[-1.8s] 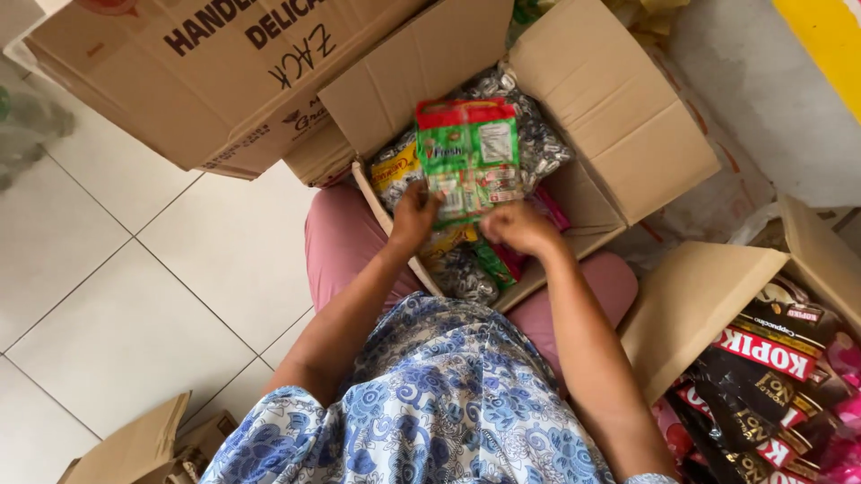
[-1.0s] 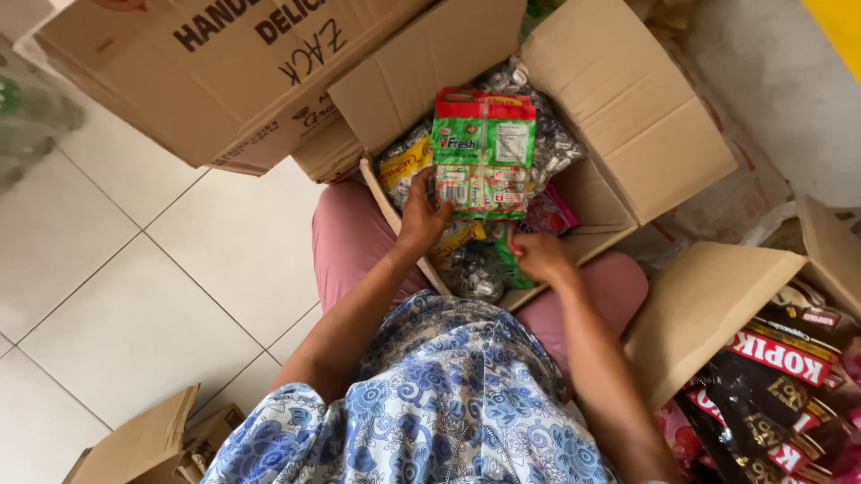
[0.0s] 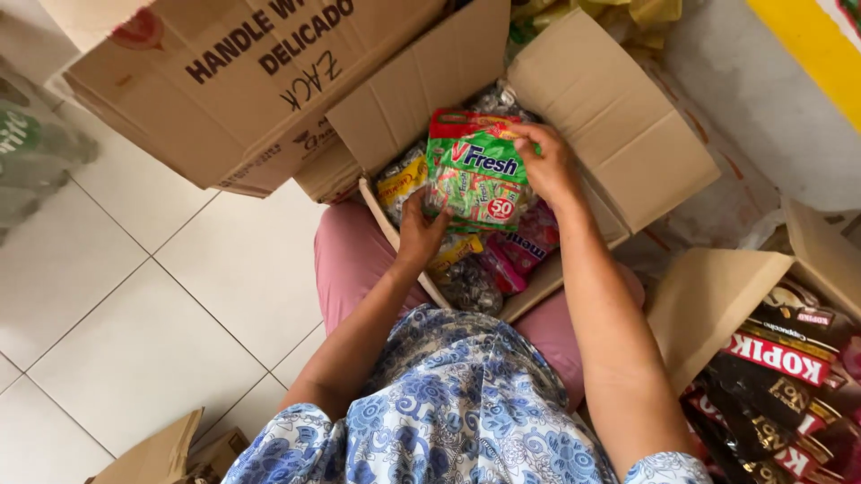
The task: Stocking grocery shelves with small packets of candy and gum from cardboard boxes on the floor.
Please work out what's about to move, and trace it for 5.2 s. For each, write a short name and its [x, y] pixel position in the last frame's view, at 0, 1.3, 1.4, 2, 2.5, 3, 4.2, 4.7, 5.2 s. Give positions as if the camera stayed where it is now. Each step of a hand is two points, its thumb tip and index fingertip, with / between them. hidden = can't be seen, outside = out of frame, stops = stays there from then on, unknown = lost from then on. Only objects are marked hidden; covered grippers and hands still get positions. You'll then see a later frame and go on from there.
green V-Fresh gum packet: [480, 175] [485, 220] [487, 217] [497, 191] [629, 139] outside outside hidden hidden
green V-Fresh gum packet: [455, 121] [455, 121] [455, 121] [455, 121] [455, 121] [455, 121] [455, 121] [455, 121] [467, 185]
left hand: [447, 212]/[426, 187] [432, 179]/[442, 177] [429, 173]/[442, 171] [478, 237]/[484, 225] [570, 186]/[569, 169] outside unknown
right hand: [517, 143]/[519, 127] [530, 256]/[529, 238] [537, 252]/[535, 235] [563, 238]/[563, 217] [671, 227]/[674, 205] outside outside [856, 104]/outside [508, 246]/[510, 228]

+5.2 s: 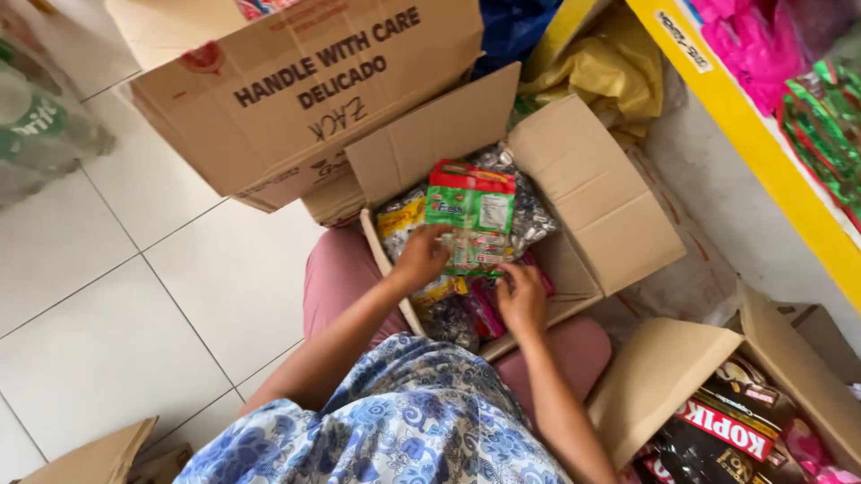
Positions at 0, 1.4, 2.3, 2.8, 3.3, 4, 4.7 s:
green V-Fresh gum packet: [470, 219] [442, 255] [486, 289] [484, 299] [487, 292] [532, 253] hidden
left hand: [451, 249]/[451, 228] [455, 286]/[453, 275] [456, 301]/[463, 287] [474, 258]/[484, 245] [482, 233]/[486, 238] [483, 274]/[486, 262] [788, 186]/[800, 173]
right hand: [500, 281]/[504, 264] [472, 295]/[480, 273] [551, 287]/[536, 271] [553, 286]/[536, 278] [560, 282]/[527, 271] [541, 315]/[537, 298] outside

